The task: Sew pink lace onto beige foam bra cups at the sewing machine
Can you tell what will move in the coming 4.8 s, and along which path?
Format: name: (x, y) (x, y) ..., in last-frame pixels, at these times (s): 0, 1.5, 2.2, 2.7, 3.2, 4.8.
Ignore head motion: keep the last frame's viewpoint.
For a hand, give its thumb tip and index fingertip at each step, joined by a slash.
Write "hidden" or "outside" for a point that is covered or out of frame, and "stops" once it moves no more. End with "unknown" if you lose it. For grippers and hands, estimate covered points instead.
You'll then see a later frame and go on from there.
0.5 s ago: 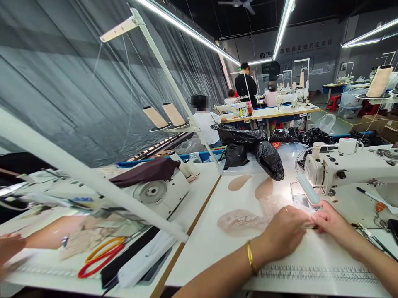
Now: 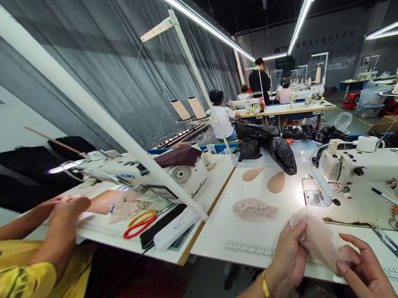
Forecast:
beige foam bra cup with pink lace: (317, 238) (322, 233) (319, 226) (320, 227) (319, 223) (325, 211)
left hand: (307, 220)/(308, 215) (321, 224)/(328, 222) (308, 229)/(313, 233) (309, 224)/(313, 229) (308, 218)/(312, 222) unknown
right hand: (340, 254)/(338, 234) (339, 253)/(336, 221) (333, 209)/(324, 215) (333, 208)/(323, 211) (334, 207)/(324, 210) (339, 203)/(333, 206)

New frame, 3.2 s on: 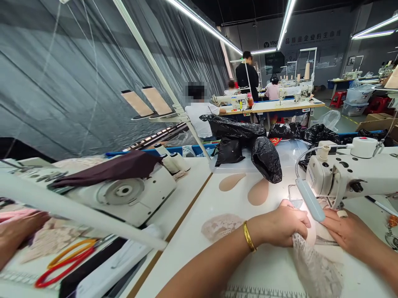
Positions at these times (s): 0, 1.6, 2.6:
beige foam bra cup with pink lace: (310, 246) (317, 227) (312, 223)
right hand: (327, 224)/(316, 227) (332, 217)/(325, 220) (326, 225)/(317, 227)

